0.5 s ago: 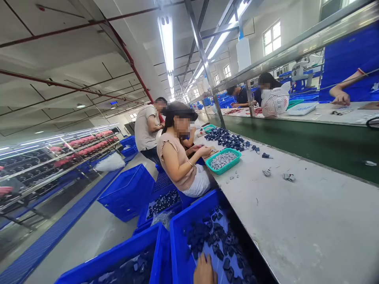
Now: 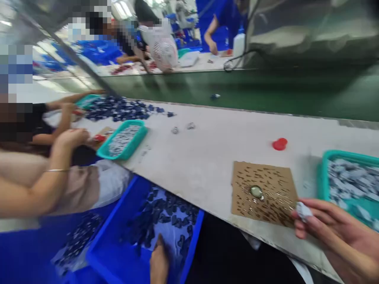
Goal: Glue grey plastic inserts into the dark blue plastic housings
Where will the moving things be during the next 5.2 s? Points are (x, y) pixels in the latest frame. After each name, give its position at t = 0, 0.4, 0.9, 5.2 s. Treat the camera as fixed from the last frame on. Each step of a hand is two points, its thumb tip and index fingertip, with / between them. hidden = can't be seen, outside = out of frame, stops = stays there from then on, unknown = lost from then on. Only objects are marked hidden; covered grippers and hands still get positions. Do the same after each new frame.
grey plastic insert: hidden (296, 207) (283, 200) (250, 90)
dark blue plastic housing: hidden (166, 237) (228, 202) (245, 90)
left hand: (164, 246)/(163, 237) (169, 236)/(173, 227) (223, 195)/(228, 194) (247, 87)/(237, 93)

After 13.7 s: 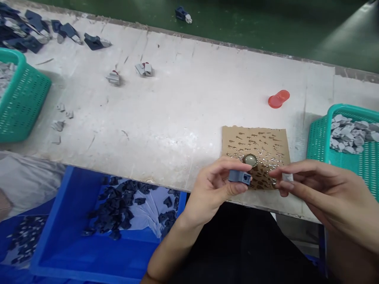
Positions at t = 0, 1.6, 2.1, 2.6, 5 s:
grey plastic insert: (287, 178) hidden hidden (291, 204) outside
dark blue plastic housing: (240, 177) (255, 189) (257, 193) (263, 204) outside
left hand: (254, 187)/(251, 174) (255, 200)/(250, 183) (269, 219)/(253, 185) (273, 232)/(259, 193) unknown

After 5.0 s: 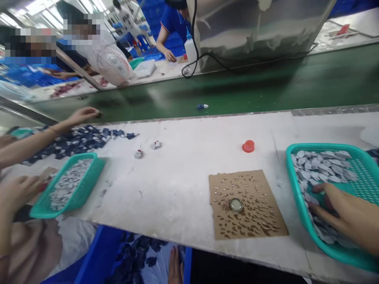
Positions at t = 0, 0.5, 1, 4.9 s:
right hand: (308, 203)/(314, 202) (320, 206)/(324, 205) (327, 225)/(327, 215) unknown

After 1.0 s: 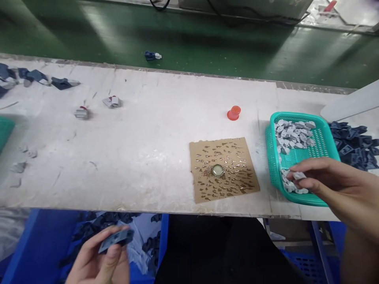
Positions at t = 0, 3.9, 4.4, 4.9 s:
grey plastic insert: (298, 176) hidden hidden outside
dark blue plastic housing: hidden (190, 200) (229, 231) (322, 200)

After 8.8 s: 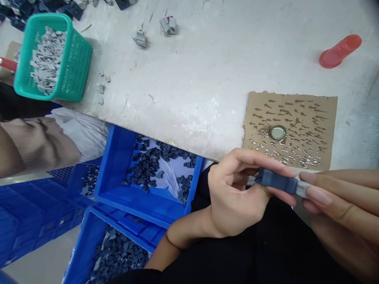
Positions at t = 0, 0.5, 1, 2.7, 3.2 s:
grey plastic insert: hidden (276, 167) (293, 165) outside outside
dark blue plastic housing: (277, 181) (259, 161) (268, 159) outside outside
left hand: (288, 185)/(277, 170) (279, 169)/(265, 155) (293, 159)/(274, 170) outside unknown

